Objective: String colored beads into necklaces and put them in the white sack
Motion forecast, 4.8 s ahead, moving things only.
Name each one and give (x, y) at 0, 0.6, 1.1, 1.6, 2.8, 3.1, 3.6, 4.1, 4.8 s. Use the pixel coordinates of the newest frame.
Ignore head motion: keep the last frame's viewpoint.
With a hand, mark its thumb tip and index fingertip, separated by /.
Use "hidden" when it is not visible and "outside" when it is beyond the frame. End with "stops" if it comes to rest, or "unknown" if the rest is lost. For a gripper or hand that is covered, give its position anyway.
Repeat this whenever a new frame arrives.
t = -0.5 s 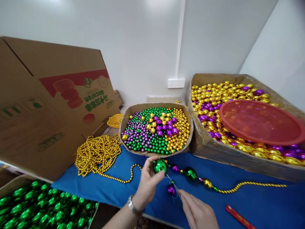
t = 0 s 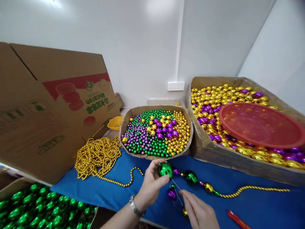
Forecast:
long beading needle with thread: (177, 186) (179, 170) (181, 170) (176, 170) (178, 170) (192, 175) (209, 170) (225, 166) (178, 170)
large green bead: (165, 170) (188, 180) (188, 178) (182, 178) (180, 183) (190, 191) (169, 174) stops
small gold bead: hidden hidden (170, 151) (169, 156) hidden hidden (179, 180) stops
left hand: (170, 177)/(164, 162) (174, 149)/(177, 151) (170, 148)/(171, 148) (169, 155)/(168, 153) (177, 161)/(179, 160) (196, 204)/(197, 187) (163, 187)/(170, 181) (159, 142)/(161, 136) (163, 148)/(165, 146)
right hand: (187, 200)/(179, 192) (196, 198)/(189, 191) (196, 195)/(189, 188) (191, 195)/(185, 189) (185, 178)/(179, 172) (196, 172)/(190, 172) unknown

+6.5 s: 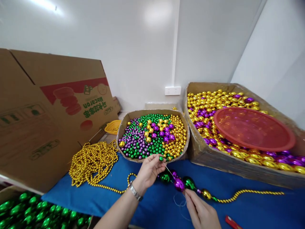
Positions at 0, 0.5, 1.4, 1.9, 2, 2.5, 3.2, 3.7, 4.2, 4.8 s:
medium purple bead: (179, 184) (179, 185) (178, 183) (177, 184) (177, 184) (177, 183) (182, 190) (180, 188) (181, 189) (182, 190)
small green bead: (161, 158) (161, 159) (170, 172) (170, 173) (170, 173) (170, 173) (175, 180) stops
medium gold bead: hidden hidden hidden (160, 157) (160, 157) (165, 165) (171, 173) (166, 173) stops
small light purple bead: hidden hidden hidden hidden hidden hidden hidden (155, 154) (158, 160) (159, 163)
left hand: (160, 156)/(162, 156) (160, 156)/(162, 157) (152, 144)/(153, 141) (157, 154)/(158, 153) (158, 154)/(158, 153) (167, 166)/(162, 157) (157, 157)/(156, 152) (154, 154)/(156, 151) (157, 157)/(158, 159) (159, 160)/(160, 160)
right hand: (189, 198)/(182, 190) (189, 198)/(182, 190) (187, 195)/(181, 188) (186, 196)/(180, 189) (186, 196)/(181, 189) (186, 195)/(180, 188) (185, 191)/(183, 184) (186, 191)/(184, 185) stops

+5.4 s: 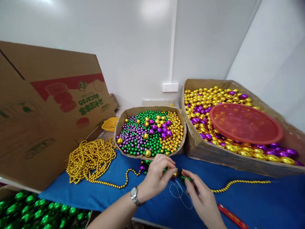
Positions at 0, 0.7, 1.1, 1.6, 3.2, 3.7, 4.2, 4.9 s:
long beading needle with thread: (174, 170) (179, 166) (259, 154) (299, 175) hidden (225, 169) (182, 178) (172, 188)
large green bead: (162, 172) (162, 172) (162, 172) (143, 184) (138, 176) stops
medium purple bead: (173, 184) (164, 189) stops
medium gold bead: (175, 174) (164, 194) (168, 189) (171, 186) (162, 196) stops
small light purple bead: (162, 173) (171, 196) (183, 197) (176, 184) (167, 218) stops
left hand: (176, 169)/(176, 171) (170, 166)/(172, 160) (185, 202)/(180, 196) (166, 184)/(172, 176) (73, 213)/(72, 214) unknown
right hand: (186, 181)/(182, 172) (182, 181)/(174, 179) (249, 182)/(237, 176) (270, 182)/(261, 184) unknown

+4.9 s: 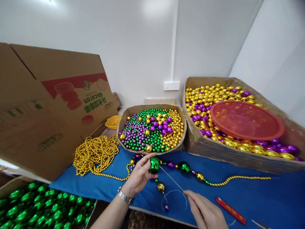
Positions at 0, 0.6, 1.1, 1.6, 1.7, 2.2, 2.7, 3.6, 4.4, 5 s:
long beading needle with thread: (172, 179) (175, 183) (175, 181) (177, 180) (178, 179) (182, 166) (177, 168) (180, 171) (184, 167) (184, 163)
large green bead: (154, 165) (159, 172) (162, 169) (170, 169) (173, 169) (190, 174) (185, 175) (183, 173) (190, 169) (190, 177)
small gold bead: hidden hidden hidden hidden hidden hidden (166, 153) (176, 164) (181, 161) hidden
left hand: (151, 162)/(155, 154) (169, 181)/(164, 162) (171, 178)/(165, 160) (175, 179)/(172, 161) (169, 166)/(171, 156) (171, 148)/(173, 146) (164, 149)/(166, 149) (177, 162)/(175, 160) (180, 154)/(182, 155) (182, 158)/(183, 160)
right hand: (192, 201)/(184, 193) (187, 197)/(180, 191) (186, 195)/(179, 188) (186, 193)/(179, 187) (188, 192)/(181, 187) (196, 190)/(189, 184) (192, 192)/(186, 186) (187, 186)/(183, 186) (191, 183)/(187, 183) (192, 176)/(187, 167)

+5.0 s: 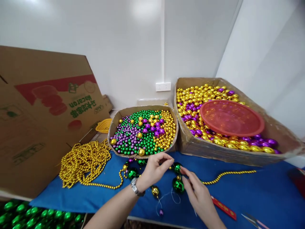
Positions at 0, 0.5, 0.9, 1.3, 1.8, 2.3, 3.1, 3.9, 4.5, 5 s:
long beading needle with thread: (176, 165) (174, 164) (172, 163) (167, 167) (168, 168) (170, 172) (168, 166) (167, 167) (167, 165) (167, 164)
large green bead: (178, 185) (179, 207) stops
medium purple bead: hidden hidden hidden (153, 150) (155, 154) (160, 160) (175, 175) (173, 175) (172, 172) (173, 171)
left hand: (174, 161)/(175, 163) (148, 133)/(149, 131) (162, 136)/(161, 131) (153, 146)/(155, 145) (155, 152)/(157, 149) (164, 163)/(161, 152) (146, 148)/(146, 146) (151, 154)/(154, 153) (154, 148)/(155, 145) (156, 151)/(159, 148)
right hand: (184, 179)/(180, 169) (182, 181)/(177, 176) (180, 181)/(175, 177) (179, 186)/(174, 180) (180, 188)/(174, 181) (181, 187)/(175, 182) (182, 186)/(177, 181) (181, 186)/(175, 181) (180, 183)/(174, 178) (179, 182)/(175, 176)

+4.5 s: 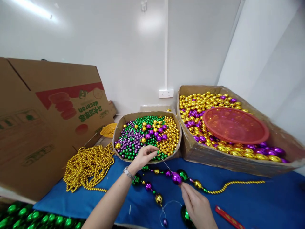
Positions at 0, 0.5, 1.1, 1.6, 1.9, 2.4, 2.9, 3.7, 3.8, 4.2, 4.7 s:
long beading needle with thread: (171, 170) (171, 170) (172, 171) (167, 174) (168, 174) (171, 174) (171, 176) (171, 181) (171, 181) (171, 180) (176, 182)
medium purple bead: (176, 178) (177, 177) (177, 178) (173, 181) (174, 182) (177, 181) (176, 183) (177, 189) (176, 188) (177, 188) (181, 188)
small green bead: (158, 152) (161, 156) (169, 167) (166, 173) (167, 173) (168, 169) (170, 175) (170, 180) (170, 179) (170, 180) (176, 182)
medium gold bead: hidden hidden hidden (153, 155) (156, 157) (162, 163) (165, 168) (165, 173) (164, 173) (164, 173) (171, 176)
left hand: (158, 152)/(159, 150) (160, 156)/(163, 153) (155, 156)/(157, 148) (151, 151)/(154, 152) (152, 152)/(155, 154) (159, 159)/(161, 158) (163, 164)/(166, 162) (154, 158)/(156, 156) (154, 159)/(156, 158) (156, 161)/(157, 159) (168, 169)/(168, 168)
right hand: (184, 190)/(179, 185) (184, 188)/(179, 182) (184, 189)/(179, 183) (181, 191)/(176, 186) (181, 191)/(176, 187) (184, 187)/(180, 175) (183, 189)/(180, 176) (184, 194)/(180, 182) (184, 194)/(180, 183) (184, 194)/(181, 182) (183, 193)/(181, 179)

